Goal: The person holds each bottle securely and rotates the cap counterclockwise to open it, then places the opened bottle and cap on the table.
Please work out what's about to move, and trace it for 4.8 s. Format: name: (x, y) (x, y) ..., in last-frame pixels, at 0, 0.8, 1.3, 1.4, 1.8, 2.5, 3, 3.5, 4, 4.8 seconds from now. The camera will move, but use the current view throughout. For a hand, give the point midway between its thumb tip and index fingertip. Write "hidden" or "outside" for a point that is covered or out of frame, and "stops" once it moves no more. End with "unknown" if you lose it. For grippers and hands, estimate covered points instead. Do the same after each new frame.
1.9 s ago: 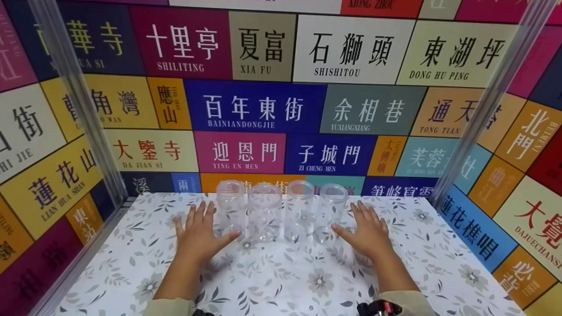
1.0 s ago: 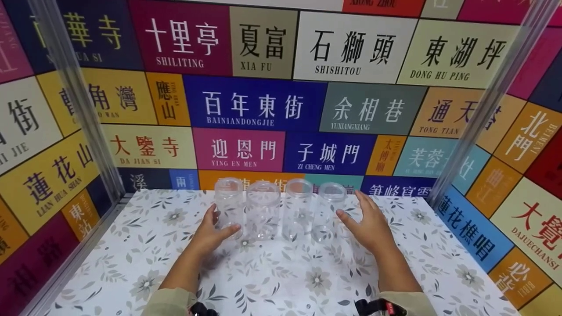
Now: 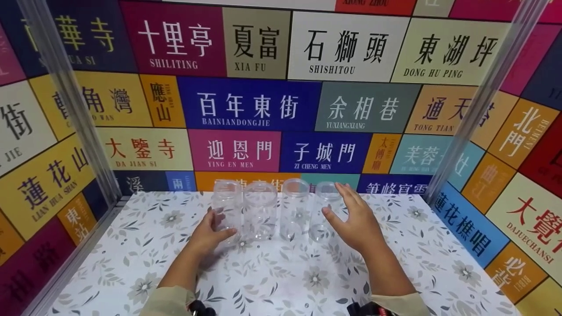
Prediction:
clear plastic jar: (228, 212) (240, 218) (258, 216) (262, 217) (273, 220) (277, 223) stops
clear plastic screw lid: (227, 186) (251, 195) (271, 194) (277, 194) (291, 198) (299, 204) (293, 205) (289, 206) (293, 207) (295, 211)
left hand: (236, 214) (248, 221) (260, 218) (264, 218) (272, 220) (276, 224) (274, 223) (272, 222) (274, 224) (275, 226)
right hand: (335, 191) (318, 195) (309, 192) (307, 192) (305, 193) (300, 200) (300, 201) (300, 204) (302, 200) (303, 207)

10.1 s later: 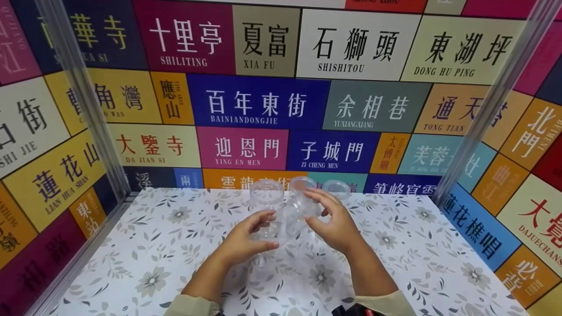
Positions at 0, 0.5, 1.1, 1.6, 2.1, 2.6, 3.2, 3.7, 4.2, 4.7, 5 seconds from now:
clear plastic jar: (284, 220) (284, 220) (284, 222) (284, 222) (283, 221) (284, 223) (284, 222) (284, 222) (284, 222) (281, 220) (275, 214)
right hand: (309, 200) (310, 196) (310, 199) (313, 202) (310, 198) (310, 201) (313, 204) (312, 195) (309, 199) (313, 195) (319, 191)

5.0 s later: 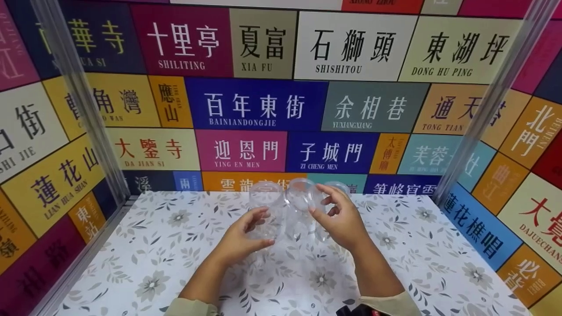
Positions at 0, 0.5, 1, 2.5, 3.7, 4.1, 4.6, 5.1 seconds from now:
clear plastic jar: (274, 216) (249, 208) (217, 204) (185, 203) stops
clear plastic screw lid: (310, 198) (330, 199) (366, 200) (356, 226) stops
left hand: (276, 220) (253, 207) (222, 205) (191, 205) (187, 215) (199, 219) (222, 219) (239, 218)
right hand: (318, 193) (335, 192) (367, 192) (358, 219) (362, 211) (365, 206) (363, 198) (357, 193)

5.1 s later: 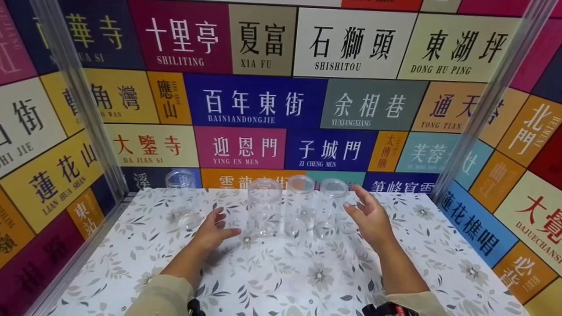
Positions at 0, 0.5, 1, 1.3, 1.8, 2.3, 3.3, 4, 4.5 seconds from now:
wide clear plastic jar: (264, 211) (264, 211) (264, 210) (264, 210) (264, 209) (263, 206) (273, 211) (274, 215) (275, 216)
wide clear plastic screw lid: (264, 185) (264, 185) (265, 185) (264, 185) (264, 185) (263, 182) (281, 188) (283, 193) (285, 194)
left hand: (237, 215) (249, 213) (260, 209) (264, 207) (266, 208) (267, 205) (278, 210) (277, 214) (280, 217)
right hand: (355, 190) (347, 188) (331, 188) (325, 186) (319, 188) (314, 188) (296, 191) (295, 197) (302, 200)

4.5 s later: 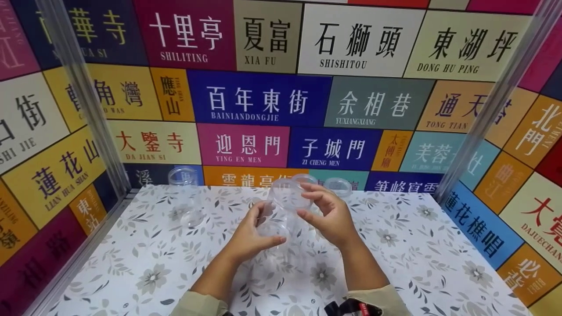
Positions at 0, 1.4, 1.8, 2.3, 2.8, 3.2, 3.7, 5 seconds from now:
wide clear plastic screw lid: (289, 193) (297, 203) (296, 203) (296, 204) (297, 204) (294, 203) (294, 203) (297, 207)

